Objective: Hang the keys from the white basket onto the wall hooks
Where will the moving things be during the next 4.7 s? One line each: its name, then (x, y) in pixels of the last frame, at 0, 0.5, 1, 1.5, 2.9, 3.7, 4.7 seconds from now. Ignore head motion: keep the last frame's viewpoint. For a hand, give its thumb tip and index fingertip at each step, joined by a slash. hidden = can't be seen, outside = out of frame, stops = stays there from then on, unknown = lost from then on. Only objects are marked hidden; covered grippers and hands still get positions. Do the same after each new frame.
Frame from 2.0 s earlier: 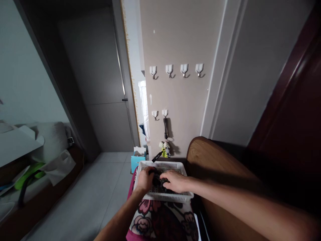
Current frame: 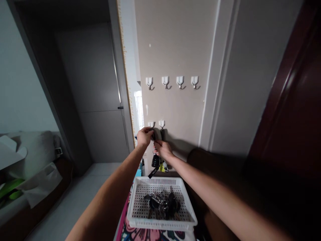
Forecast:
black keys on metal clip: (155, 202) (155, 202) (155, 202) (155, 202) (152, 198) (153, 199) (158, 136)
left hand: (152, 132)/(151, 129) (151, 135)/(153, 131) (151, 175)/(152, 169) (153, 199)/(157, 190) (149, 190)/(151, 187) (147, 198)/(151, 200) (153, 127)/(154, 125)
right hand: (154, 143)/(152, 143) (152, 145)/(151, 147) (161, 172)/(159, 173) (172, 210)/(165, 202) (171, 204)/(169, 203) (177, 207)/(173, 204) (158, 128)/(155, 130)

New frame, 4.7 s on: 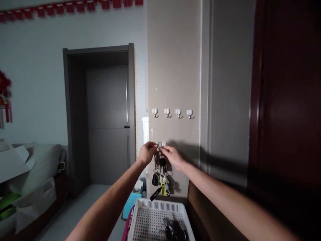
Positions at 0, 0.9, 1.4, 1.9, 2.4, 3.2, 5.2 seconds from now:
black keys on metal clip: (160, 157) (156, 129) stops
black and silver keys on metal clip: hidden hidden (167, 230) (166, 229) (166, 229) (167, 200) (168, 132)
left hand: (156, 148)/(157, 146) (153, 137)/(155, 130) (160, 177)/(164, 172) (161, 227)/(168, 221) (158, 224)/(163, 225) (164, 194)/(165, 187) (168, 156)/(167, 147)
right hand: (160, 149)/(158, 151) (154, 121)/(154, 124) (164, 171)/(162, 173) (175, 232)/(174, 238) (176, 232)/(174, 238) (165, 203)/(167, 207) (168, 130)/(168, 131)

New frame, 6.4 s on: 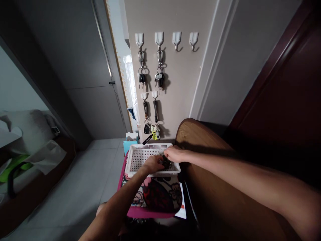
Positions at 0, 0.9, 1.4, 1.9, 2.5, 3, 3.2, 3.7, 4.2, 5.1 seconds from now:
small bunch of keys on ring: (165, 160) (161, 147) (156, 140) (155, 140) (161, 126) (178, 62) (175, 64) (174, 67) stops
black key with round fob: (165, 163) (165, 163) (165, 163) (165, 163) (165, 163) (165, 163) (165, 163) (165, 163) (167, 160) (160, 143)
left hand: (163, 167)/(164, 163) (165, 154)/(163, 149) (157, 143)/(157, 140) (154, 140)/(157, 139) (154, 129)/(155, 128) (164, 108)/(165, 108) (167, 109)/(168, 109) (163, 161)/(164, 157) (168, 170)/(168, 166) (161, 146)/(160, 144)
right hand: (169, 157)/(167, 159) (161, 141)/(160, 140) (160, 139)/(157, 139) (160, 139)/(156, 137) (167, 112)/(165, 115) (180, 46)/(178, 49) (178, 50)/(177, 52) (166, 138)/(163, 140) (172, 160)/(170, 161) (165, 142)/(158, 141)

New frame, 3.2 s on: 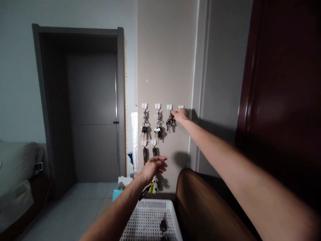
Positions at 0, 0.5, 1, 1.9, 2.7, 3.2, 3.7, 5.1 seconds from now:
black key with round fob: (164, 230) (164, 230) (166, 231) (159, 205) (168, 180) (177, 143) (181, 123) (181, 124)
left hand: (164, 161)/(166, 160) (161, 231)/(162, 223) outside (158, 206)/(158, 202) (159, 179)/(159, 177) (172, 157)/(171, 153) (173, 157)/(173, 152) (146, 134)/(140, 130)
right hand: (172, 113)/(171, 113) (164, 194)/(161, 196) (172, 231)/(169, 232) (163, 199)/(155, 197) (168, 167)/(167, 169) unknown

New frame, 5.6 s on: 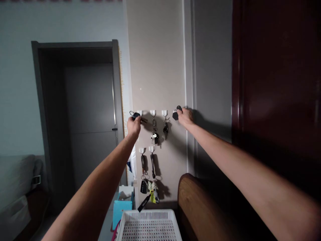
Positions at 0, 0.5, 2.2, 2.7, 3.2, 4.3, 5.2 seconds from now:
black keys on metal clip: (136, 116) (150, 130) (150, 131) (151, 132) (150, 133) (147, 115) (143, 125)
black and silver keys on metal clip: (155, 135) (155, 135) (155, 135) (155, 135) (155, 135) (151, 123) (149, 136)
black key with round fob: (177, 113) (178, 112) (177, 119) (180, 120) (181, 127) (161, 134) (171, 122)
left hand: (140, 118)/(139, 118) (154, 134)/(154, 131) (154, 132)/(154, 133) (154, 134)/(154, 135) (154, 134)/(153, 135) (150, 116)/(149, 118) (146, 125)/(145, 127)
right hand: (178, 111)/(177, 113) (180, 109)/(179, 110) (179, 113)/(178, 114) (182, 114)/(181, 114) (183, 126)/(181, 126) (162, 130)/(164, 129) (168, 120)/(169, 125)

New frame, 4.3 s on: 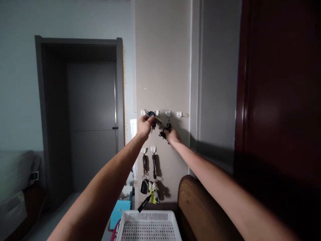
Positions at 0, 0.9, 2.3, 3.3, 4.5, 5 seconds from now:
strap keychain with yellow-green charm: (154, 183) (154, 183) (154, 183) (157, 210) hidden (164, 234)
strap keychain with black car fob: (144, 175) (144, 175) (144, 175) (146, 193) hidden (140, 239)
black keys on metal clip: (150, 115) (147, 125) hidden hidden hidden hidden
black and silver keys on metal clip: (155, 124) (151, 137) hidden hidden hidden hidden
small bunch of keys on ring: (169, 127) (167, 126) (154, 239) hidden hidden hidden
black key with round fob: (163, 135) (174, 123) (155, 234) hidden hidden hidden
left hand: (154, 117)/(153, 118) (150, 125)/(149, 127) unknown
right hand: (165, 131)/(166, 129) (171, 121)/(172, 126) (155, 214)/(160, 223) (155, 193)/(155, 197) outside unknown

